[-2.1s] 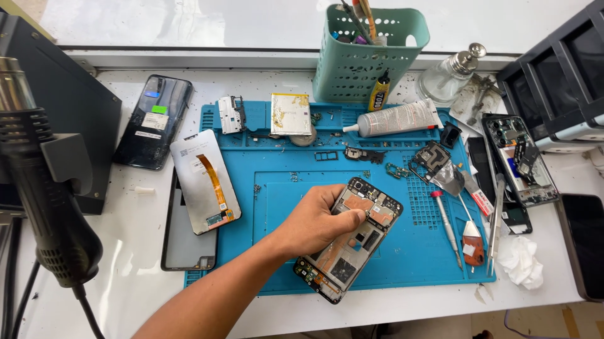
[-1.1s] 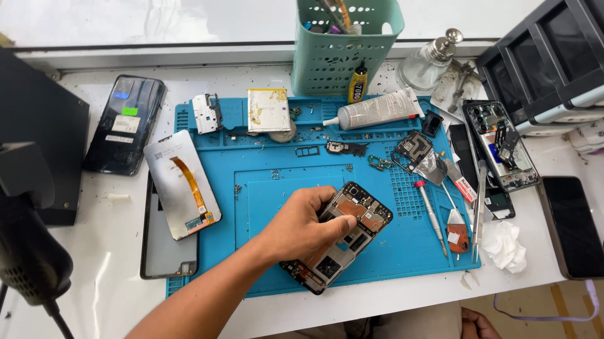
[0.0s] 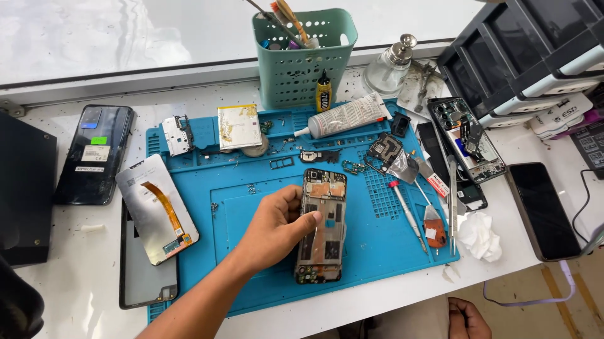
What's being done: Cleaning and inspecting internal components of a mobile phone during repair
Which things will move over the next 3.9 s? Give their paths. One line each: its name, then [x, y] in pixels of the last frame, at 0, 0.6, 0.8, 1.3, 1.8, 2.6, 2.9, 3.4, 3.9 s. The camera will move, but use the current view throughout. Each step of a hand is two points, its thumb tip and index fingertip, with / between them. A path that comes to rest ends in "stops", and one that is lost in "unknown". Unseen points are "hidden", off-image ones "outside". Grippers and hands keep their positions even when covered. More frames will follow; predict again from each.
disassembled phone frame with motherboard: [321, 227] [317, 224] [312, 234] [308, 234] [307, 235] [300, 235] [299, 236] [308, 232] [305, 234]
left hand: [321, 213]/[323, 201] [316, 206]/[321, 193] [312, 209]/[320, 199] [309, 207]/[319, 199] [309, 208]/[318, 201] [303, 209]/[315, 199] [303, 209]/[314, 201] [310, 204]/[318, 198] [307, 202]/[313, 193]

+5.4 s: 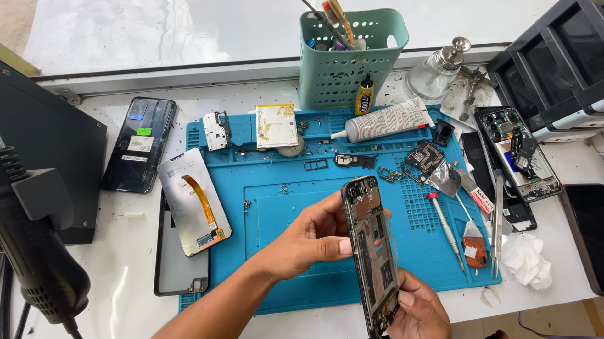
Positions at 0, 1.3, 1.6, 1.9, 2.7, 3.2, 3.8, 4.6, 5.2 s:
disassembled phone frame with motherboard: [372, 254] [370, 251] [366, 254] [367, 255] [373, 254] [347, 248] [352, 252] [360, 237] [361, 234]
left hand: [350, 245]/[376, 197] [350, 260]/[374, 201] [342, 264]/[376, 202] [344, 264]/[377, 207] [358, 285]/[379, 208] [356, 268]/[366, 197] [365, 282]/[372, 213] [379, 273]/[342, 182] [379, 265]/[335, 179]
right hand: [403, 290]/[379, 276] [389, 289]/[376, 291] [387, 292]/[374, 295] [387, 292]/[374, 293] [402, 280]/[381, 271] [397, 274]/[387, 265] [383, 255]/[381, 264] [392, 246]/[387, 253] [393, 244]/[391, 250]

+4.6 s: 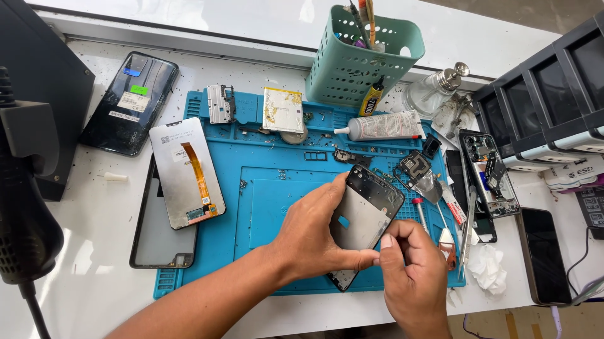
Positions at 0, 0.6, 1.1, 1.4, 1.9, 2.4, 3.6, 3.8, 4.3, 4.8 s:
left hand: [380, 259]/[350, 172] [377, 253]/[344, 168] [376, 251]/[346, 167] [376, 253]/[348, 168] [378, 263]/[356, 175] [378, 256]/[353, 173] [380, 249]/[357, 173] [375, 240]/[351, 168] [378, 235]/[361, 176] [378, 236]/[361, 175]
right hand: [389, 237]/[382, 244] [389, 236]/[385, 242] [389, 236]/[385, 242] [388, 238]/[386, 242] [387, 242]/[373, 228] [393, 248]/[387, 250] [394, 264]/[375, 268] [374, 271]/[362, 276] [366, 272]/[362, 277] [367, 273]/[363, 279]

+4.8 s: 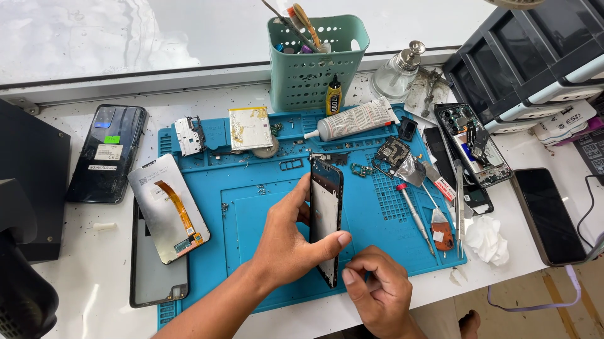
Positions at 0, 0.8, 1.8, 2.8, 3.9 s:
disassembled phone frame with motherboard: [327, 221] [327, 222] [337, 229] stops
left hand: [347, 233]/[327, 174] [348, 234]/[325, 171] [361, 259]/[331, 178] [362, 255]/[327, 177] [364, 254]/[329, 179]
right hand: [349, 269]/[349, 275] [356, 270]/[356, 278] [361, 238]/[361, 246] [364, 233]/[361, 244] [367, 237]/[359, 246]

